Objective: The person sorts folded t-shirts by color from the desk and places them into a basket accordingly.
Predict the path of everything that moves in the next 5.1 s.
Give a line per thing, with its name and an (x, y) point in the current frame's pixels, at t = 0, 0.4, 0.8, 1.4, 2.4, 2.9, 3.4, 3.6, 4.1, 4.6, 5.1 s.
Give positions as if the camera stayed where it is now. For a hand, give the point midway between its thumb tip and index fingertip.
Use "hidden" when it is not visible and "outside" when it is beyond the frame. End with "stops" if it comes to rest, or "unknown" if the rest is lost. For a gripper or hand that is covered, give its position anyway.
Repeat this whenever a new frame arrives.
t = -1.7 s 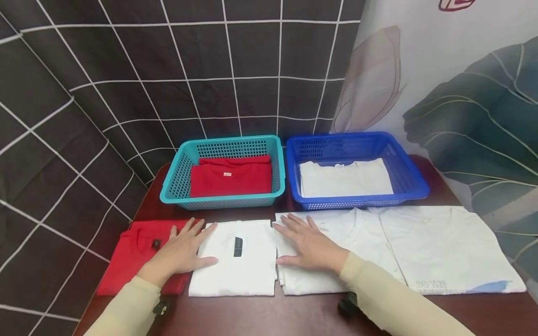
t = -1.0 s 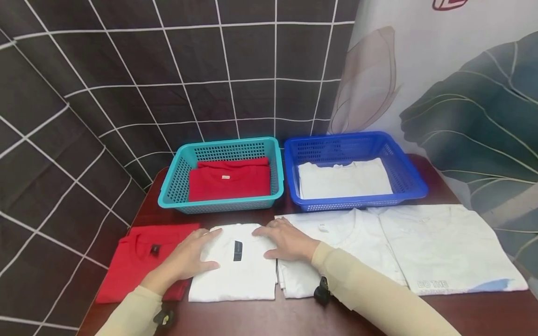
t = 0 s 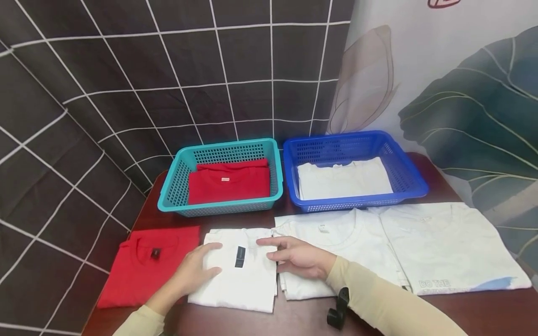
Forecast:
folded white t-shirt with black label: (236, 268) (237, 269) (238, 269) (254, 257) (325, 192) (340, 169) (345, 163) (345, 167) (341, 173) (338, 180) (338, 180)
left hand: (223, 258) (223, 256) (223, 257) (234, 245) (302, 184) (321, 158) (328, 153) (329, 158) (326, 163) (327, 180) (316, 242)
right hand: (264, 250) (257, 260) (257, 264) (279, 248) (347, 180) (364, 154) (364, 148) (363, 152) (359, 154) (371, 161) (369, 224)

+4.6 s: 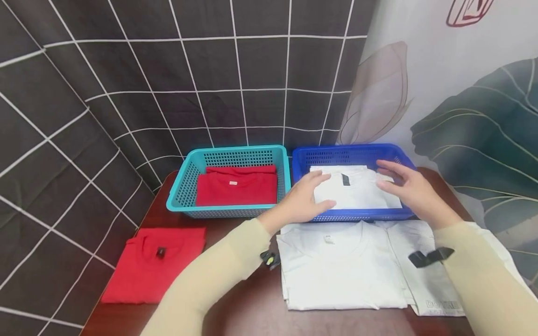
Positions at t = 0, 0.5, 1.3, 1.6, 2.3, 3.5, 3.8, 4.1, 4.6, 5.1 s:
folded plain white t-shirt: (340, 264) (340, 264) (338, 267) (336, 268) (302, 267) stops
left hand: (337, 189) (323, 252) unknown
right hand: (382, 172) (377, 236) (352, 269) (348, 269) (314, 271) (340, 257) (352, 256) (347, 255) (333, 252) (334, 252)

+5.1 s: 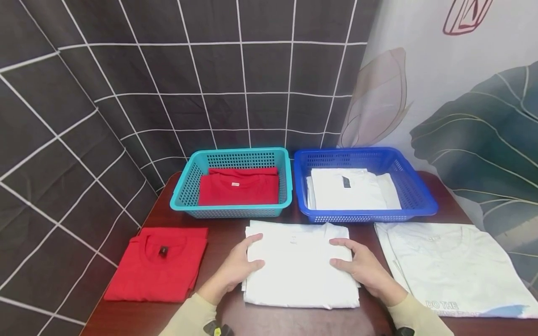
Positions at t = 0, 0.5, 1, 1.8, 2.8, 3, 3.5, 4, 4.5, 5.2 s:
folded plain white t-shirt: (301, 264) (307, 266) (321, 246) (341, 195) (358, 174) (358, 176) (357, 179) (352, 187) stops
left hand: (266, 249) (268, 247) (278, 225) (304, 179) (327, 161) (329, 164) (330, 167) (325, 169) (281, 216) (181, 251)
right hand: (334, 252) (346, 253) (367, 232) (382, 185) (390, 156) (390, 159) (388, 162) (394, 168) (388, 196) (283, 257)

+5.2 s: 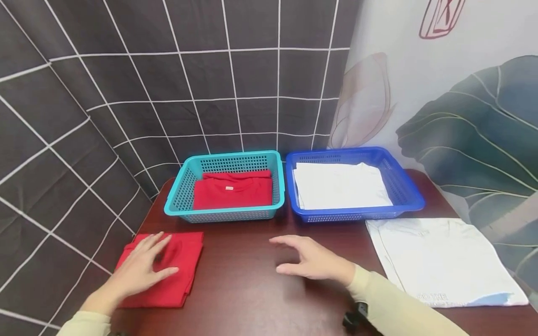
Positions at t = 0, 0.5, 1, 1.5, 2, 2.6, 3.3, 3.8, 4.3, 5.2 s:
folded red t-shirt with black label: (156, 269) (158, 270) (158, 270) (168, 270) (173, 270) (202, 268) (241, 268) (270, 266) stops
left hand: (176, 255) (164, 268) (167, 268) (175, 269) (182, 269) (211, 266) (253, 264) (281, 262) (280, 257) (255, 253)
right hand: (276, 256) (233, 259) (213, 262) (187, 274) (191, 277) (222, 275) unknown

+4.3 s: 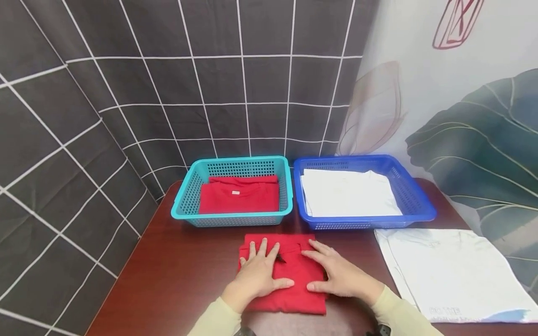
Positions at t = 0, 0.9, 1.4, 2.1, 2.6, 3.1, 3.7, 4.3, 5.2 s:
folded red t-shirt with black label: (282, 273) (281, 274) (280, 272) (272, 265) (252, 220) (240, 192) (240, 185) (241, 196) (241, 195)
left hand: (287, 264) (263, 259) (262, 262) (250, 253) (233, 212) (222, 179) (226, 173) (223, 184) (330, 252)
right hand: (309, 270) (308, 264) (303, 263) (299, 256) (279, 214) (263, 182) (259, 174) (262, 184) (440, 200)

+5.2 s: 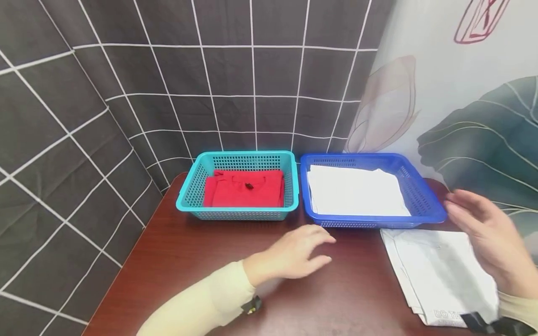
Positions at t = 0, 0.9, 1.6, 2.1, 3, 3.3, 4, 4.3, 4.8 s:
folded white t-shirt with blue print: (456, 277) (457, 276) (451, 276) (434, 276) (367, 278) (343, 277) (309, 273) stops
left hand: (337, 251) (421, 285) (415, 290) (396, 290) (325, 293) (301, 293) (268, 290) (265, 290) (270, 263)
right hand: (454, 202) (454, 243) (448, 245) (432, 246) (364, 250) (340, 248) (308, 249) (306, 248) (342, 245)

